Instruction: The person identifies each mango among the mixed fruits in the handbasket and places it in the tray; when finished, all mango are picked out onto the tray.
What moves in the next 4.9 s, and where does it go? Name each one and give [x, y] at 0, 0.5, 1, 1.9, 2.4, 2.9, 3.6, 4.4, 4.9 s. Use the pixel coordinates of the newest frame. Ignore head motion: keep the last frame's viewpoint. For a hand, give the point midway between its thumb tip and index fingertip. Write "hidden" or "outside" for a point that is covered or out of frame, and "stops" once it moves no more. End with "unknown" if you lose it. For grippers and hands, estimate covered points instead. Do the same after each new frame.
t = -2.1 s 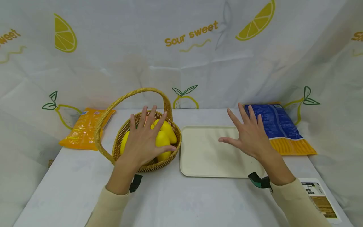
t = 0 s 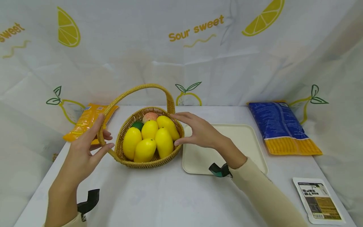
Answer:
yellow mango: [164, 143] [164, 143] [164, 143] [164, 143] [166, 140] [173, 132] [193, 127] [195, 135] [194, 135]
right hand: [176, 130] [167, 134] [164, 139] [164, 140] [166, 138] [174, 127] [196, 120] [196, 126] [197, 129]

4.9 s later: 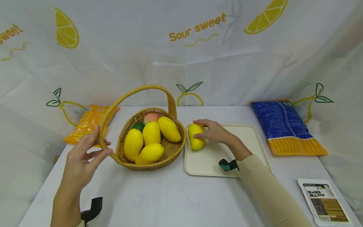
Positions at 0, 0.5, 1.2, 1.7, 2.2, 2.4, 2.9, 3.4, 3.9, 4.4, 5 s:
yellow mango: [150, 154] [150, 154] [150, 154] [150, 154] [150, 154] [150, 154] [150, 154] [150, 155] [150, 155] [151, 153] [157, 148]
right hand: [198, 129] [199, 127] [194, 123] [180, 132] [166, 141] [161, 144] [155, 152] [156, 156] [157, 155] [158, 152] [164, 142]

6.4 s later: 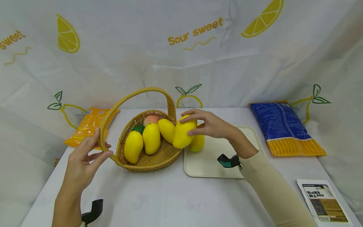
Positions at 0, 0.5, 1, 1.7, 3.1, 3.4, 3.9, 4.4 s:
yellow mango: [184, 132] [201, 127] [216, 129] [218, 136] [213, 137] stops
right hand: [189, 130] [207, 125] [221, 123] [222, 129] [216, 131] [217, 131] [217, 131] [219, 129]

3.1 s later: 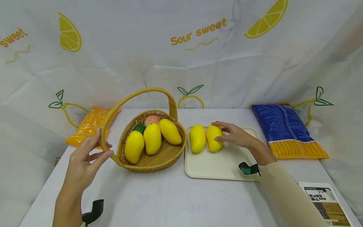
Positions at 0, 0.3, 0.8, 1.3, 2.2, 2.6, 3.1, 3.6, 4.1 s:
right hand: [218, 132] [218, 132] [219, 132] [220, 130] [223, 125] [218, 122] [202, 127] [188, 128] [176, 125]

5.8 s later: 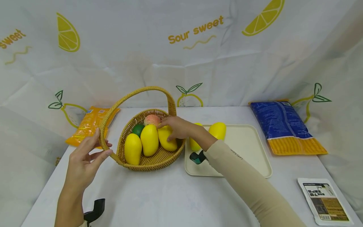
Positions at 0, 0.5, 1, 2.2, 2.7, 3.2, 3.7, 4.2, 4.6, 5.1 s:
yellow mango: [167, 137] [168, 140] [168, 140] [168, 141] [168, 140] [165, 136] [169, 133] [185, 126] [202, 124] [221, 122]
right hand: [166, 135] [166, 137] [167, 139] [166, 140] [165, 138] [163, 134] [167, 131] [186, 123] [204, 121] [224, 118]

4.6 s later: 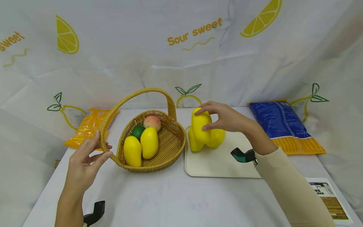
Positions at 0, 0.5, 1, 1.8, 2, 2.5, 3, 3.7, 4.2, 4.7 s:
yellow mango: [201, 125] [221, 122] [231, 126] [235, 134] [234, 135] [231, 135] stops
right hand: [204, 122] [224, 118] [235, 122] [238, 128] [236, 129] [233, 130] stops

